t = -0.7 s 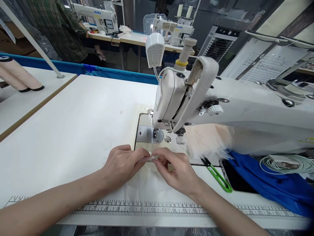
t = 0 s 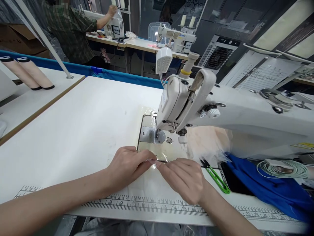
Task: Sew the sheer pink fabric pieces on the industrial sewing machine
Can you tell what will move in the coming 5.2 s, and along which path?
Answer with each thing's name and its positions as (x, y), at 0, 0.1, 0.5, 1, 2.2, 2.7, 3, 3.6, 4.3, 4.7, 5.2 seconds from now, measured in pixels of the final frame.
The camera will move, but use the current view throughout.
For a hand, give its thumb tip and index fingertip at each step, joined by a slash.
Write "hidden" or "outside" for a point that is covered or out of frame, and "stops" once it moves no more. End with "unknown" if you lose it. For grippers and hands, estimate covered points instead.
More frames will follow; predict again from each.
sheer pale pink fabric piece: (155, 165) (156, 174) (154, 156) (157, 155) (159, 153) (159, 152) (159, 152) (160, 151) (160, 152) (161, 149) (162, 144)
left hand: (150, 159)/(153, 162) (154, 168)/(154, 173) (148, 154)/(151, 146) (155, 163)/(155, 151) (158, 155)/(158, 142) (158, 154)/(158, 142) (157, 153)/(158, 142) (155, 151)/(158, 141) (154, 149)/(152, 153) (149, 149)/(155, 146) (159, 144)/(147, 153)
right hand: (164, 171)/(154, 172) (166, 178)/(158, 181) (159, 148)/(156, 152) (160, 142)/(158, 145) (163, 143)/(162, 138) (163, 142)/(162, 138) (163, 142)/(161, 137) (167, 145)/(163, 143) (161, 159)/(160, 148) (168, 153)/(160, 151) (167, 144)/(163, 142)

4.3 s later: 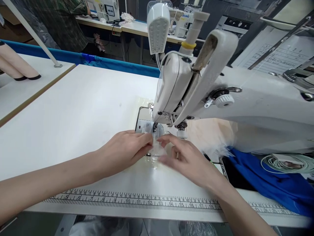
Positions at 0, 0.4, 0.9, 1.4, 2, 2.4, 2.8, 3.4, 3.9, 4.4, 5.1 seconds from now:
sheer pale pink fabric piece: (156, 147) (158, 143) (159, 138) (156, 148) (155, 146) (155, 142) (155, 139) (153, 138) (154, 139) (154, 135) (153, 133)
left hand: (150, 144)/(147, 148) (145, 143)/(152, 140) (155, 139)/(143, 148) (149, 148)/(157, 151) (148, 155)/(155, 149) (149, 146)/(156, 141) (147, 139)/(156, 135) (150, 141)/(152, 140) (146, 145)/(155, 141) (148, 138)/(154, 136) (148, 136)/(155, 133)
right hand: (157, 155)/(157, 142) (166, 148)/(156, 145) (164, 138)/(160, 135) (162, 149)/(158, 151) (167, 152)/(156, 151) (167, 145)/(157, 145) (160, 139)/(156, 135) (159, 142)/(152, 140) (163, 143)/(156, 144) (160, 140)/(155, 139) (159, 139)/(156, 136)

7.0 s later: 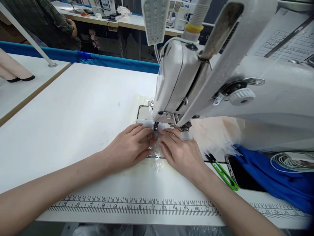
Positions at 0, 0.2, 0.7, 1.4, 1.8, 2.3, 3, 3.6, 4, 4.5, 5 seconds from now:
sheer pale pink fabric piece: (156, 138) (157, 136) (157, 136) (157, 135) (156, 137) (155, 137) (154, 136) (154, 133) (154, 131) (153, 129) (154, 127)
left hand: (153, 149)/(158, 140) (155, 153)/(158, 138) (157, 154)/(158, 138) (157, 157)/(158, 137) (149, 151)/(155, 143) (149, 153)/(154, 146) (148, 149)/(155, 141) (148, 146)/(155, 140) (151, 149)/(154, 140) (153, 144)/(155, 131) (154, 141)/(154, 127)
right hand: (163, 141)/(159, 137) (165, 140)/(159, 131) (164, 138)/(159, 131) (166, 139)/(159, 132) (153, 164)/(158, 140) (162, 151)/(158, 151) (161, 147)/(156, 144) (158, 147)/(155, 141) (158, 147)/(156, 142) (158, 141)/(156, 135) (159, 140)/(157, 132)

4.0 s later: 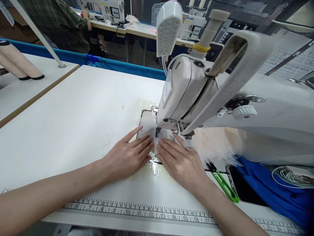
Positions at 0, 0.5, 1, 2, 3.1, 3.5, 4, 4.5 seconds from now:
sheer pale pink fabric piece: (156, 136) (155, 134) (156, 132) (151, 156) (151, 162) (153, 162) stops
left hand: (152, 154)/(156, 145) (155, 149)/(157, 137) (155, 147)/(156, 132) (139, 146)/(133, 144) (155, 159)/(148, 156) (151, 156)/(151, 155) (149, 152)/(156, 154) (149, 152)/(152, 156)
right hand: (159, 152)/(157, 147) (160, 147)/(158, 140) (160, 146)/(159, 137) (172, 156)/(166, 167) (153, 155)/(156, 161) (157, 156)/(155, 158) (158, 156)/(155, 153) (159, 156)/(155, 154)

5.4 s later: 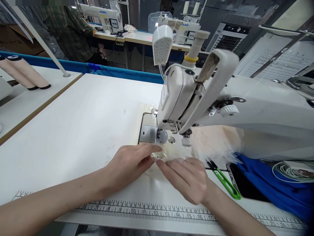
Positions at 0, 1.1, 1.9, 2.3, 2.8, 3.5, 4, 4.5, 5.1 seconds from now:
sheer pale pink fabric piece: (159, 159) (160, 158) (161, 154) (160, 152) (161, 149) (162, 143) (163, 147) (161, 148) (160, 146)
left hand: (151, 155)/(159, 151) (155, 161)/(158, 153) (158, 155)/(162, 146) (159, 156)/(160, 145) (159, 154)/(160, 140) (156, 144)/(159, 142) (155, 145)/(159, 149) (153, 153)/(161, 149) (154, 146)/(160, 141)
right hand: (165, 166)/(157, 165) (165, 145)/(161, 146) (164, 144)/(162, 135) (164, 144)/(162, 135) (165, 142)/(163, 133) (171, 147)/(168, 150) (168, 148)/(164, 148) (168, 152)/(161, 153) (169, 146)/(161, 144)

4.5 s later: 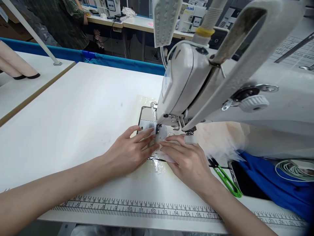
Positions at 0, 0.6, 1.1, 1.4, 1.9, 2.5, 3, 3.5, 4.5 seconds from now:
sheer pale pink fabric piece: (160, 144) (159, 142) (158, 141) (158, 140) (158, 138) (159, 139) (156, 141) (157, 139) (157, 138)
left hand: (152, 150)/(160, 145) (153, 142)/(159, 137) (153, 145)/(158, 139) (153, 143)/(159, 138) (153, 144)/(158, 136) (154, 144)/(159, 136) (147, 137)/(151, 129) (153, 145)/(158, 139) (157, 154)/(159, 138)
right hand: (168, 149)/(161, 150) (169, 142)/(161, 141) (172, 147)/(159, 139) (172, 146)/(160, 138) (172, 143)/(160, 135) (172, 143)/(161, 133) (173, 144)/(166, 136) (173, 148)/(160, 145) (172, 148)/(160, 144)

